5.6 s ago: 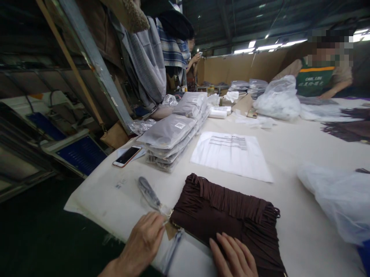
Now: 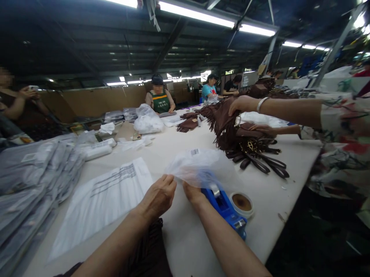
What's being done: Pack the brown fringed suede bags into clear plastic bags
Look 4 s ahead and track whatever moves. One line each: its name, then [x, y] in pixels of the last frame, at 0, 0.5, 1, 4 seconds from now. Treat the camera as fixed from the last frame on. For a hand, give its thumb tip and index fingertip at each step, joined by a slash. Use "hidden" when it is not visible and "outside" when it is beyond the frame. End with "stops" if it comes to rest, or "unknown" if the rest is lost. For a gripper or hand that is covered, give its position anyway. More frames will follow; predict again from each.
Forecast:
small clear plastic bag: [188, 171] [184, 173] [185, 175] [100, 271]
left hand: [172, 186]/[174, 192] [172, 184]/[177, 182] [172, 189]/[177, 195] outside/[58, 275]
right hand: [176, 172]/[179, 166] [188, 187]/[185, 190] [189, 185]/[185, 186] [111, 261]/[120, 260]

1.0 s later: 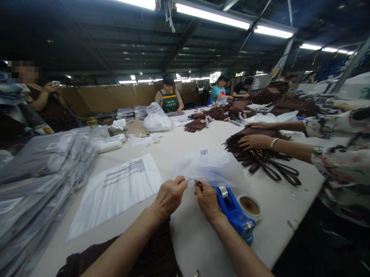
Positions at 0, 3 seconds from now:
small clear plastic bag: [194, 173] [113, 255]
left hand: [182, 185]/[186, 192] [69, 269]/[78, 253]
right hand: [198, 184]/[194, 184] [125, 246]/[133, 246]

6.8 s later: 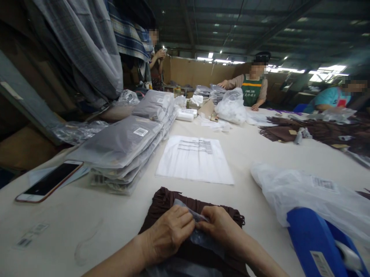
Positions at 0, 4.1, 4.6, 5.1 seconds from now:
left hand: [192, 229]/[193, 233] [186, 176]/[185, 175] [185, 167]/[185, 170] [184, 172]/[187, 174]

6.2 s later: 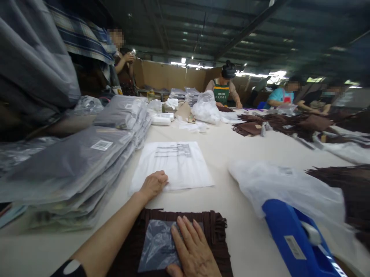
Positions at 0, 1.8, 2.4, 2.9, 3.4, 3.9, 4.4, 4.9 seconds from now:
small clear plastic bag: [168, 245] [176, 238] [176, 238] [176, 238] [173, 236] [170, 234] [167, 232] [167, 232]
large frosted plastic bag with printed text: [172, 164] [171, 169] [172, 170] [174, 171] [172, 173] stops
left hand: [164, 181]/[163, 183] [166, 196]/[169, 200] [174, 198]/[173, 199] [167, 193]/[170, 199] [163, 197]/[171, 200] [157, 204]/[165, 207] [161, 205]/[166, 208] [160, 203]/[166, 207]
right hand: [167, 260]/[171, 227] [229, 216]/[239, 226] [191, 196]/[193, 197] [184, 198]/[187, 192] unknown

